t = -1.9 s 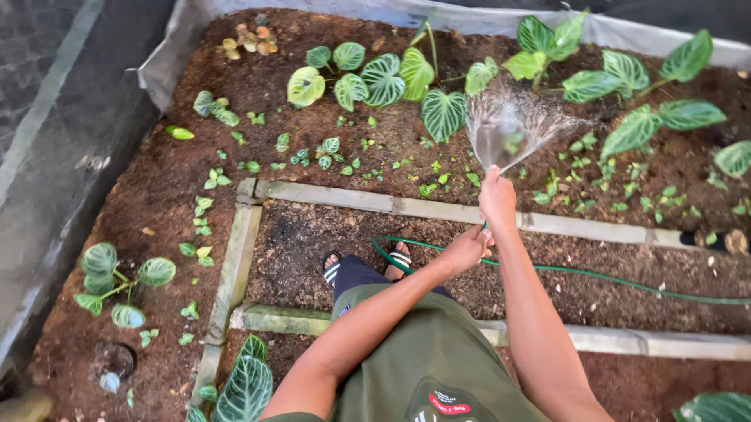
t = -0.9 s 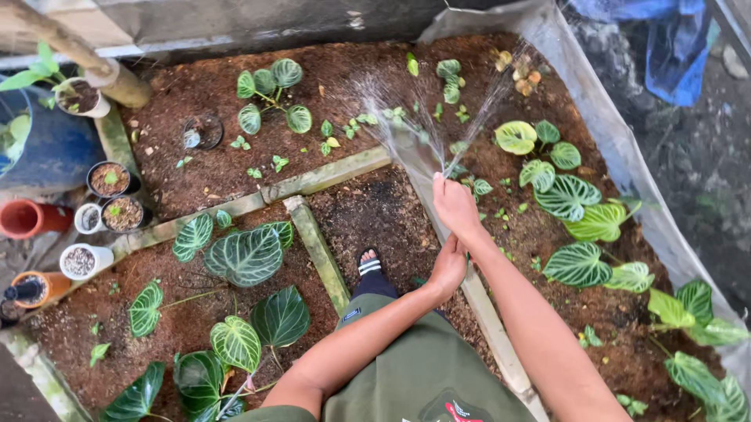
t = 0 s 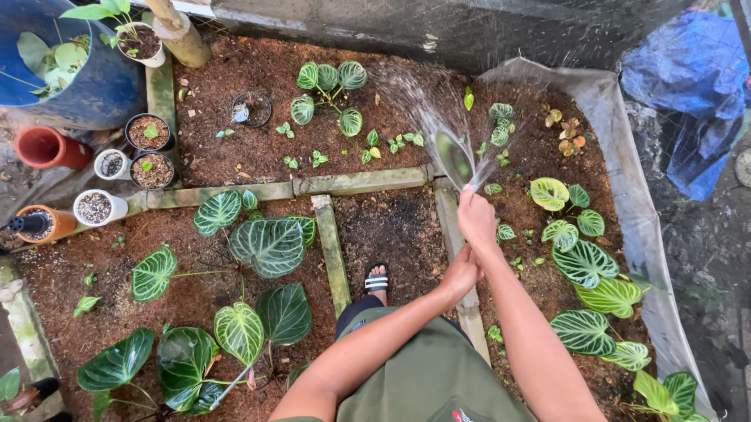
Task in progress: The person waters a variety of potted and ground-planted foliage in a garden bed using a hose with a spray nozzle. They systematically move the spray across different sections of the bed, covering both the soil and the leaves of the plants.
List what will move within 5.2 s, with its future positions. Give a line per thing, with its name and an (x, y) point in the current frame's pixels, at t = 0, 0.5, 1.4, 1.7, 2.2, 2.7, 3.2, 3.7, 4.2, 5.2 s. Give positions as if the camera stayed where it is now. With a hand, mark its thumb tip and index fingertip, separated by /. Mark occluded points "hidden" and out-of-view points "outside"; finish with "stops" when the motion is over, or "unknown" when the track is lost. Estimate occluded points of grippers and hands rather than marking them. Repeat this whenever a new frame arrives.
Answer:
green garden hose: (472, 246) (498, 259) (507, 275) (491, 272) (466, 271) (447, 269) (427, 254) (421, 245) (412, 239) (392, 222)
left hand: (479, 248)/(487, 249) (504, 264)/(509, 274) (518, 272)/(523, 269) (499, 269)/(506, 267) (472, 266)/(475, 260) (457, 267)/(463, 261) (441, 252)/(445, 248) (431, 241)/(438, 237) (424, 238)/(428, 230) (403, 218)/(406, 211)
right hand: (469, 188)/(463, 207) (512, 202)/(502, 218) (491, 217)/(492, 238) (462, 221)/(467, 240) (432, 224)/(441, 240) (410, 227)/(421, 241) (402, 206)/(408, 220) (392, 198)/(399, 212) (375, 197)/(383, 208) (350, 179)/(360, 192)

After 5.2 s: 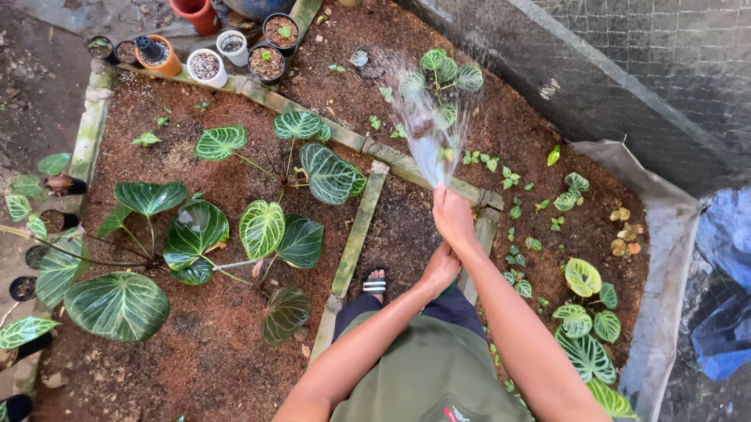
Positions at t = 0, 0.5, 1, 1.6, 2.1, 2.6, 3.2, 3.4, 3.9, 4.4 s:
green garden hose: (448, 243) (459, 213) (486, 192) (490, 188) (488, 193) (476, 195) (460, 199) (457, 208) (451, 217) (448, 217)
left hand: (459, 246)/(464, 242) (466, 213)/(473, 218) (494, 197)/(496, 191) (498, 191)/(503, 190) (498, 197)/(485, 185) (486, 198)/(468, 180) (469, 202)/(451, 182) (464, 207)/(447, 187) (456, 212)/(447, 204) (455, 212)/(444, 201)
right hand: (441, 184)/(439, 200) (450, 156)/(446, 173) (480, 135)/(473, 156) (485, 131)/(478, 152) (483, 130)/(475, 151) (465, 130)/(459, 153) (440, 135)/(438, 155) (433, 144)/(432, 163) (424, 161)/(425, 177) (418, 165)/(420, 182)

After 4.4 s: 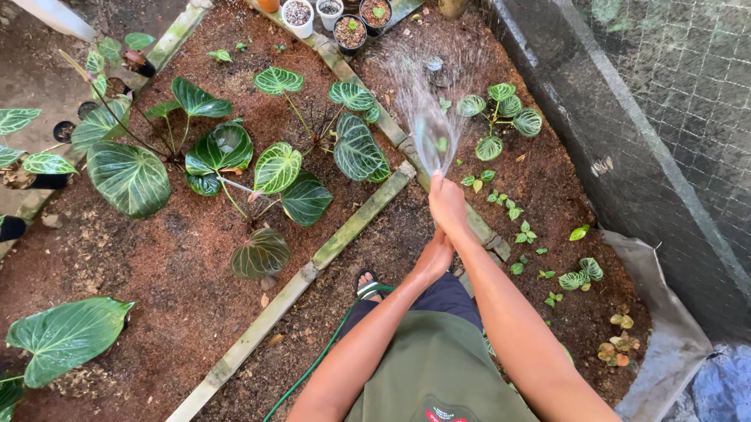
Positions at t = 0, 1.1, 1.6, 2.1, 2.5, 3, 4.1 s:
green garden hose: (445, 232) (440, 228) (440, 225) (446, 207) (444, 204) (443, 223) (448, 223)
left hand: (453, 228)/(448, 218) (449, 224)/(440, 208) (450, 218)/(443, 206) (454, 204)/(449, 198) (450, 201)/(446, 199) (454, 221)/(450, 213) (459, 223)/(453, 212)
right hand: (438, 172)/(434, 190) (429, 166)/(426, 186) (429, 162)/(427, 181) (441, 145)/(435, 170) (440, 138)/(435, 160) (435, 165)/(432, 185) (445, 164)/(440, 185)

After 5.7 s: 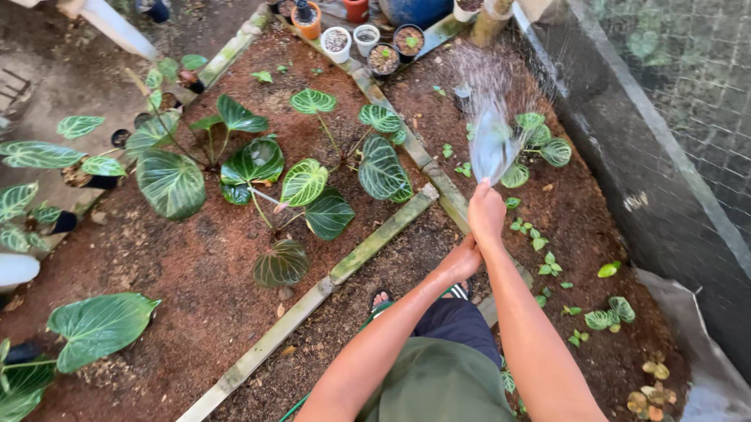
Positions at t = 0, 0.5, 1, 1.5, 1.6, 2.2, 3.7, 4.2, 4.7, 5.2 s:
green garden hose: (475, 240) (499, 271) (502, 291) (494, 296) (490, 297) (477, 295) (477, 297) (479, 298) (481, 299) (475, 296)
left hand: (484, 240)/(479, 233) (506, 275)/(496, 272) (514, 304)/(499, 303) (502, 299)/(494, 300) (497, 300)/(490, 300) (484, 298)/(477, 297) (484, 298)/(477, 301) (486, 300)/(480, 303) (489, 301)/(481, 303) (484, 296)/(480, 297)
right hand: (485, 180)/(477, 197) (520, 210)/(503, 233) (523, 233)/(508, 255) (504, 234)/(494, 253) (498, 234)/(488, 253) (484, 235)/(475, 253) (484, 237)/(474, 253) (488, 236)/(477, 256) (491, 237)/(481, 254) (474, 235)/(470, 253)

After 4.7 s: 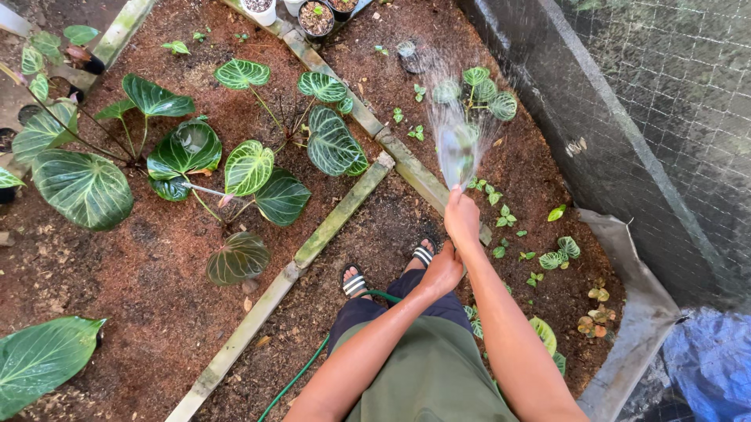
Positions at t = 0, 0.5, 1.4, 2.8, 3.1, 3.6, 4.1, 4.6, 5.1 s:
green garden hose: (454, 249) (448, 247) (435, 243) (426, 232) (425, 229) (433, 222) (451, 219) (464, 219) (469, 229)
left hand: (462, 249)/(454, 252) (456, 245)/(452, 247) (444, 242)/(442, 238) (434, 225)/(431, 217) (431, 223)/(429, 216) (440, 214)/(434, 205) (456, 218)/(449, 221) (468, 221)/(460, 224) (475, 232)/(466, 230)
right hand: (458, 187)/(449, 206) (442, 187)/(438, 206) (418, 185)/(418, 207) (404, 171)/(406, 192) (407, 164)/(407, 180) (427, 150)/(424, 169) (460, 150)/(448, 171) (477, 153)/(463, 175) (486, 171)/(469, 194)

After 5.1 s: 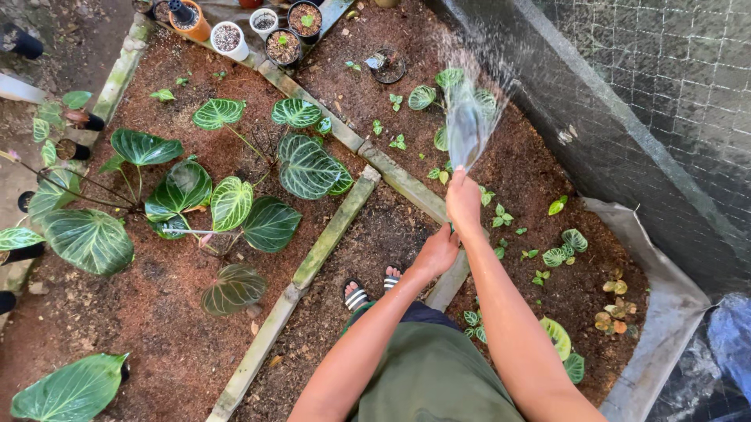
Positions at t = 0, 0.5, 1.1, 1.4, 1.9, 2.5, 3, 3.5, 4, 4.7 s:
green garden hose: (452, 230) (447, 249) (424, 284) (413, 298) (418, 309) (424, 305) (436, 304) (431, 315) (404, 322) (354, 327)
left hand: (457, 232)/(451, 230) (454, 252)/(447, 255) (428, 287)/(426, 283) (418, 301)/(415, 301) (421, 318)/(416, 317) (430, 315)/(424, 311) (442, 309)/(440, 309) (438, 319)/(442, 324) (418, 331)/(421, 330) (380, 335)/(385, 327)
right hand: (462, 169)/(449, 194) (452, 190)/(444, 208) (425, 221)/(420, 239) (410, 232)/(408, 252) (428, 245)/(420, 267) (435, 243)/(425, 265) (439, 240)/(431, 262) (423, 248)/(421, 265) (389, 256)/(391, 275) (338, 265)/(344, 285)

